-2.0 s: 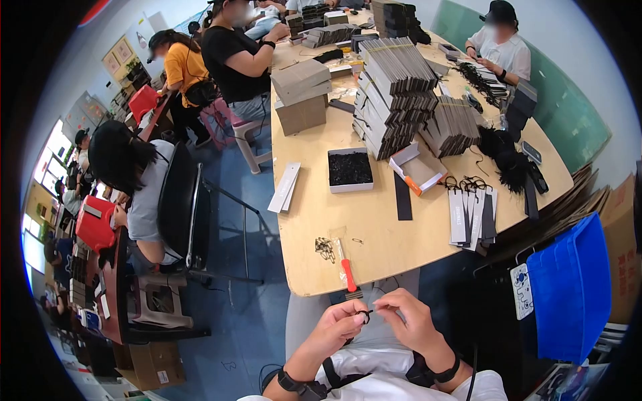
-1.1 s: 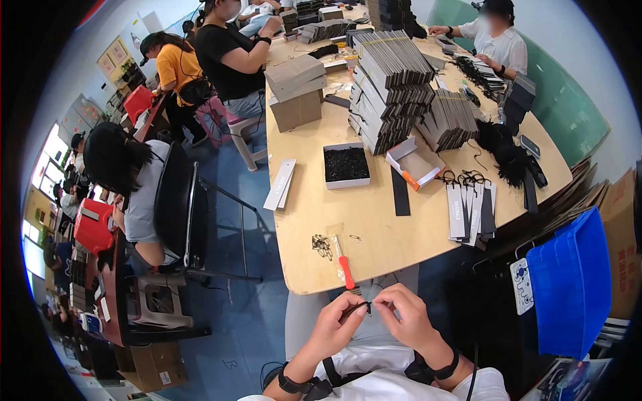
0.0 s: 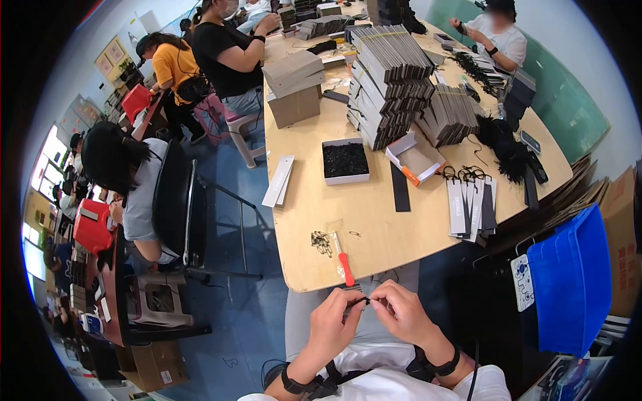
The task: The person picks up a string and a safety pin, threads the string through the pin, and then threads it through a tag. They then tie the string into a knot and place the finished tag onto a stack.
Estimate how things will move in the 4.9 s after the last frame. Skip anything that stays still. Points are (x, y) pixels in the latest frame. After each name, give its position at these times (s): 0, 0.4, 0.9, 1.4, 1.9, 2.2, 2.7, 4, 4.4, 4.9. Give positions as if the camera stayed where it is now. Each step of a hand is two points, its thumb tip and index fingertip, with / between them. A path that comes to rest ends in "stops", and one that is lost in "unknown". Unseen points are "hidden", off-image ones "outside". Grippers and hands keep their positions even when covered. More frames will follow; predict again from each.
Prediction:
right hand: (374, 304)/(376, 299) (376, 301)/(377, 297) (375, 302)/(374, 292) (378, 300)/(374, 295) (368, 306)/(369, 286) (372, 306)/(375, 291) (371, 309)/(374, 291) (370, 300)/(372, 295) (376, 300)/(378, 292) (377, 298)/(380, 294)

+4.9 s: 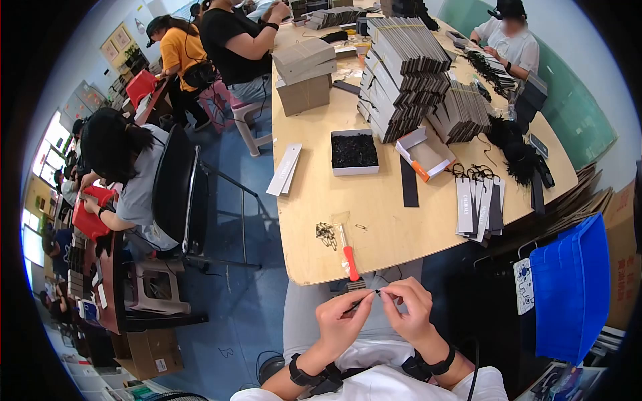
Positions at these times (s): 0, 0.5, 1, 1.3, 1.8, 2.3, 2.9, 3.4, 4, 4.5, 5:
black string: (377, 292) (381, 296) (377, 306) (378, 314) (378, 306) (373, 320) (377, 292) (378, 306) (384, 307) (389, 323) (383, 315)
grey paper tag: hidden hidden hidden hidden hidden hidden hidden (360, 315) (365, 300) (366, 327) (392, 330)
left hand: (369, 296)/(369, 290) (371, 297)/(373, 294) (364, 302)/(361, 295) (360, 308)/(361, 300) (344, 305)/(344, 297) (338, 307)/(340, 300) (350, 296)/(352, 291) (356, 312)/(355, 309) (359, 312)/(354, 309) (378, 330)/(377, 323) (396, 321)/(390, 312)
right hand: (383, 295)/(386, 290) (376, 300)/(376, 288) (386, 309)/(387, 305) (391, 318)/(392, 312) (401, 308)/(402, 303) (401, 322)/(401, 318) (392, 293)/(393, 291) (390, 304)/(389, 303) (396, 307)/(393, 305) (384, 321)/(388, 311) (373, 334)/(374, 300)

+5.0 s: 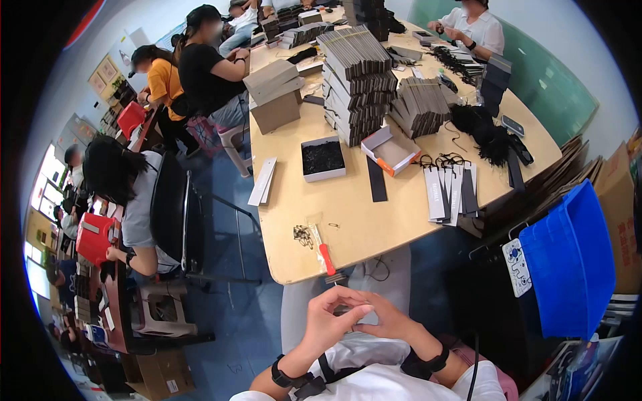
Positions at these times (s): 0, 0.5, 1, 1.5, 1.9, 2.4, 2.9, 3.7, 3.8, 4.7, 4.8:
black string: (358, 304) (352, 297) (366, 309) (348, 302) (345, 268) (413, 175) stops
grey paper tag: (367, 317) (367, 311) (381, 312) (380, 311) (388, 282) (426, 199) (429, 207) stops
black string: (377, 270) (377, 270) (377, 270) (377, 270) (377, 270) (377, 270) (371, 267) (357, 262) (357, 263) (359, 271) (357, 272)
left hand: (368, 307)/(361, 298) (341, 280)/(333, 277) (361, 309)/(360, 300) (318, 287)/(314, 288) (307, 260)/(305, 253) (305, 247)/(304, 230) (328, 238)/(327, 229) (342, 266)/(336, 256) (344, 267)/(335, 257) (345, 275)/(344, 265) (344, 274)/(343, 266)
right hand: (354, 325)/(350, 291) (358, 325)/(360, 290) (359, 322)/(380, 306) (368, 317)/(374, 305) (392, 291)/(392, 287) (418, 212)/(422, 205) (367, 275)/(368, 264) (360, 266)/(359, 256) (360, 266)/(360, 256) (353, 267)/(355, 266) (351, 269)/(353, 268)

